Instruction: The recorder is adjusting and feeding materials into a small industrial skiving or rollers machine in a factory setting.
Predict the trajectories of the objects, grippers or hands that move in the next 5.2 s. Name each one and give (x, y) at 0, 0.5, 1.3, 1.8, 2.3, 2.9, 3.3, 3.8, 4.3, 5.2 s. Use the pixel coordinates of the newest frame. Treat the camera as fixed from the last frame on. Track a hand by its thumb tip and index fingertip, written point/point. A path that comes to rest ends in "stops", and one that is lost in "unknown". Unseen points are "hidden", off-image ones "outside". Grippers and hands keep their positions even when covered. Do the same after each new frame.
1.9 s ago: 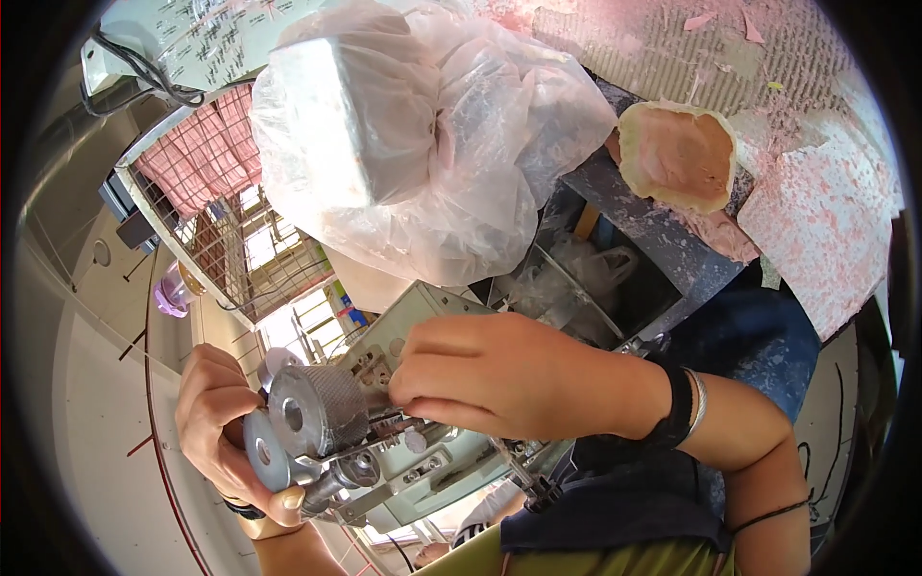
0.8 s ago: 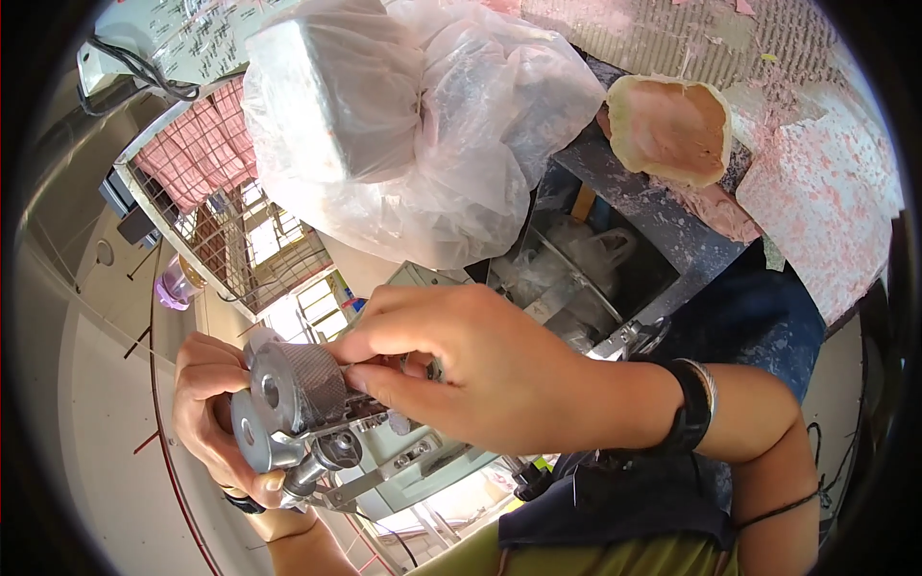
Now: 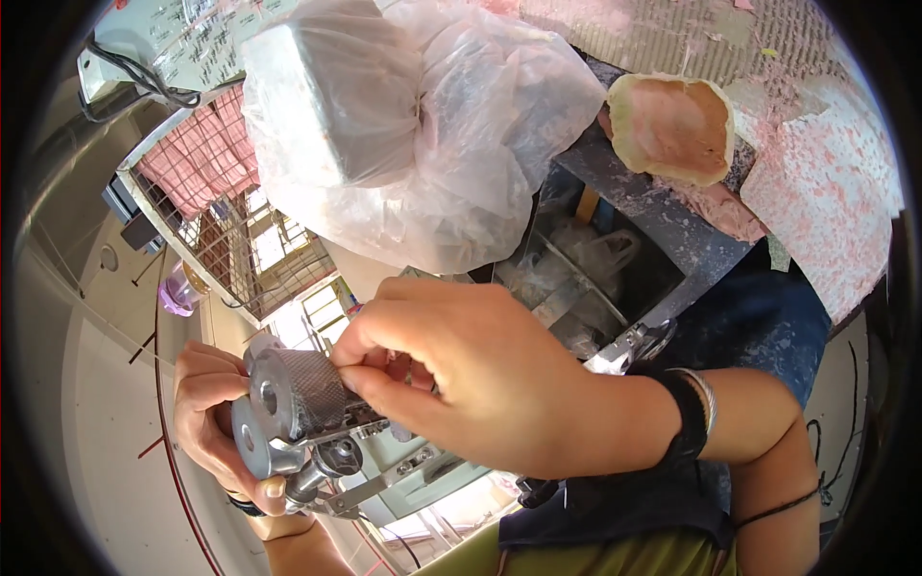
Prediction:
wad of stringy glue residue: hidden (392, 338) hidden hidden hidden hidden (430, 334) hidden hidden hidden
left hand: (306, 492)/(241, 386) (307, 494)/(240, 382) (289, 487)/(238, 384) (289, 492)/(239, 376) (331, 483)/(221, 410) (289, 495)/(244, 386) (323, 495)/(240, 382) (310, 482)/(240, 381) (311, 485)/(241, 383) (292, 497)/(212, 376)
right hand: (360, 378)/(379, 370) (362, 377)/(350, 357) (373, 368)/(374, 347) (473, 193)/(461, 195) (417, 353)/(399, 338) (403, 380)/(384, 364) (411, 383)/(403, 361) (429, 427)/(375, 383) (429, 439)/(368, 383) (395, 401)/(395, 386)

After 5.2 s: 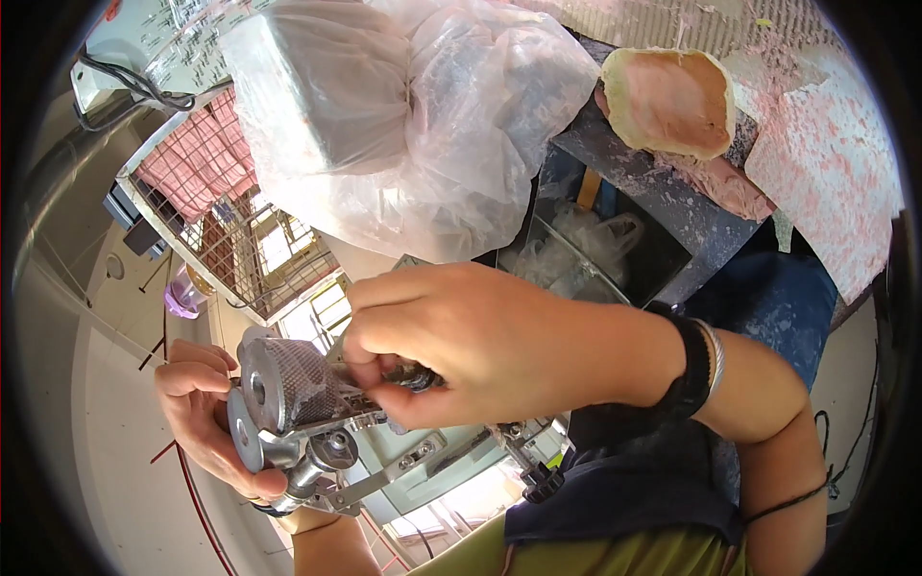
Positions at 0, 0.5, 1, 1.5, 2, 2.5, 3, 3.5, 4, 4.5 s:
smooth metal disc roller: (244, 431) (244, 433) (245, 433) (249, 431) (249, 435) (253, 435) (262, 431) stops
knurled metal roller: (285, 384) (285, 384) (285, 384) (285, 384) (285, 384) (285, 384) (291, 385) (304, 384) stops
wad of stringy glue residue: hidden hidden (413, 364) (400, 365) (387, 355) (373, 344) (357, 331) (362, 315) (357, 329) (350, 327)
left hand: (289, 492)/(211, 373) (281, 497)/(220, 378) (294, 493)/(219, 377) (296, 468)/(227, 381) (302, 491)/(225, 392) (317, 493)/(232, 396) (331, 480)/(249, 399) (336, 469)/(254, 400) stops
right hand: (393, 393)/(392, 377) (427, 297)/(431, 333) (365, 405)/(367, 391) (364, 412)/(367, 400) (366, 278)/(355, 315) (434, 228)/(423, 190) (338, 419)/(331, 377) (353, 424)/(339, 355) (331, 411)/(345, 352) (330, 400)/(342, 340)

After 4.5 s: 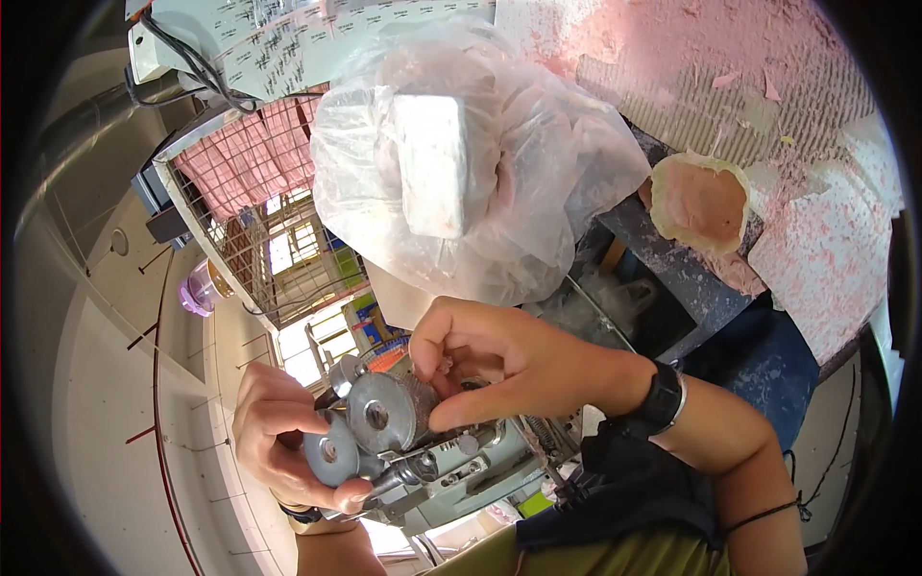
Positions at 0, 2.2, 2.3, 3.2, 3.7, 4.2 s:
knurled metal roller: (389, 412) (390, 421) (390, 422) (399, 429) stops
left hand: (398, 486)/(317, 420) (400, 501)/(317, 428) (401, 501)/(317, 430) (408, 505)/(324, 439) stops
right hand: (425, 426)/(430, 375) (449, 396)/(419, 357) (447, 406)/(415, 362) (454, 521)/(425, 388) (452, 504)/(401, 361) (468, 418)/(444, 391)

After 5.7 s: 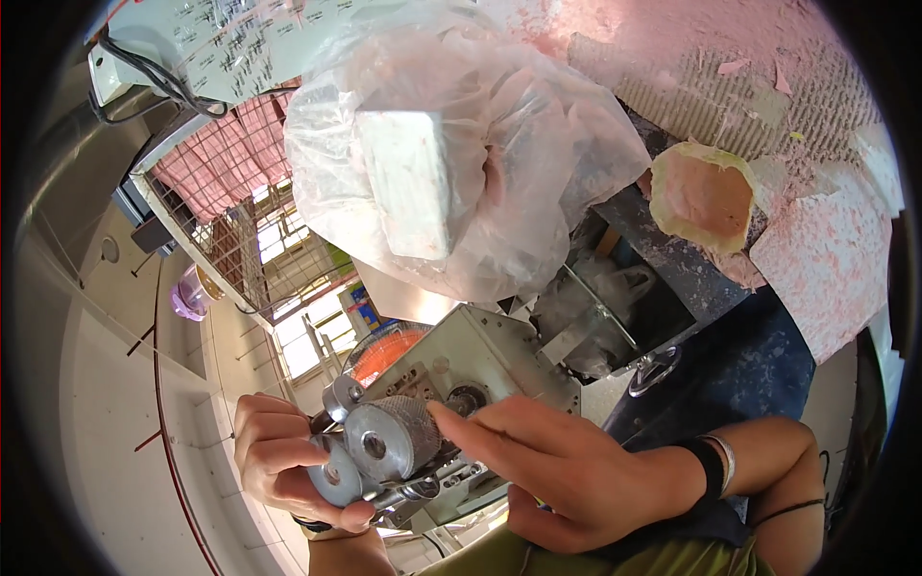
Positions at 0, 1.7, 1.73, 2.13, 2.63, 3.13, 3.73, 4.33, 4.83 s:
knurled metal roller: (390, 438) (383, 420) (383, 420) (382, 423) (380, 418) (382, 419) (385, 424) (387, 432) (387, 432)
left hand: (401, 509)/(317, 449) (388, 509)/(308, 435) stops
right hand: (515, 480)/(432, 406) (629, 331)/(614, 291) (598, 334)/(580, 288) (503, 461)/(435, 412) (473, 469)/(394, 364) (480, 496)/(409, 367) (494, 492)/(426, 366) (448, 443)/(435, 429) (460, 428)/(462, 427)

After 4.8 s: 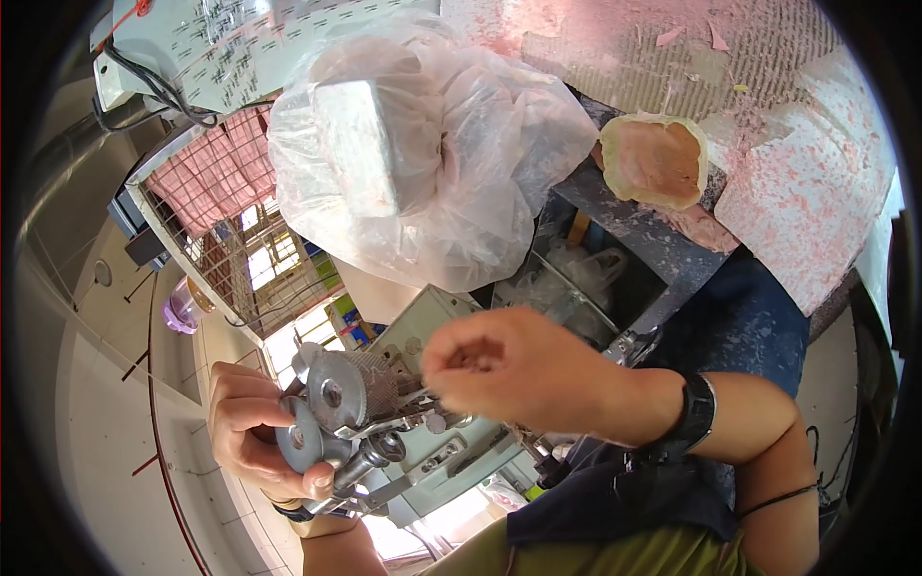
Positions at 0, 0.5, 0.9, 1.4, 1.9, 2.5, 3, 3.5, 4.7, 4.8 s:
smooth metal disc roller: (297, 435) (295, 435) (290, 437) (286, 443) (290, 450) (294, 451) (295, 445) (293, 444) (276, 438) (275, 440)
left hand: (350, 476)/(280, 410) (337, 475)/(274, 409) (330, 478)/(267, 414) (346, 488)/(266, 423) (362, 506)/(269, 432) (363, 504)/(275, 431) (354, 492)/(276, 426) (351, 491)/(273, 423) (336, 467)/(260, 402) (333, 471)/(256, 397)
right hand: (427, 395)/(430, 397) (530, 284)/(532, 281) (441, 392)/(433, 377) (438, 372)/(443, 358) (463, 416)/(412, 369) (463, 455)/(400, 379) (458, 431)/(396, 391) (451, 408)/(406, 400) (456, 403)/(402, 361) (442, 410)/(393, 374)

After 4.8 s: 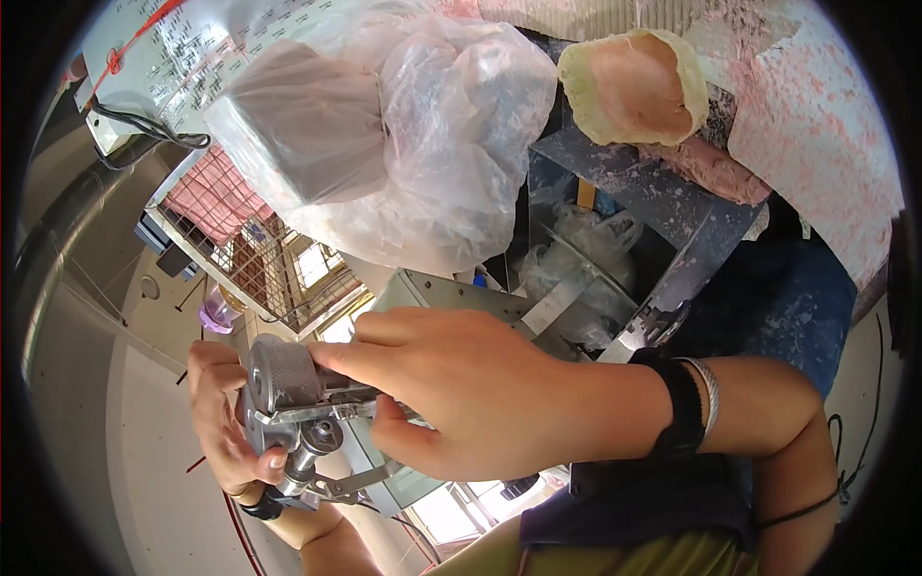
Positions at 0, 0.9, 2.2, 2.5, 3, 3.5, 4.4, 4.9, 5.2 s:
wad of stringy glue residue: hidden hidden (428, 303) (414, 312) (391, 326) (394, 333) (399, 346) (316, 115) hidden
left hand: (298, 455)/(245, 385) (296, 467)/(243, 380) (263, 468)/(242, 402) (267, 464)/(241, 392) (267, 456)/(241, 389) (269, 456)/(248, 385) (274, 457)/(252, 388) (285, 452)/(264, 389) (289, 453)/(271, 389)
right hand: (394, 401)/(341, 363) (372, 375)/(337, 351) (388, 364)/(390, 345) (351, 320)/(354, 318) (341, 341)/(368, 376) (339, 353)/(346, 405) (316, 352)/(328, 356) (271, 228)/(290, 220) (357, 112)/(312, 58)

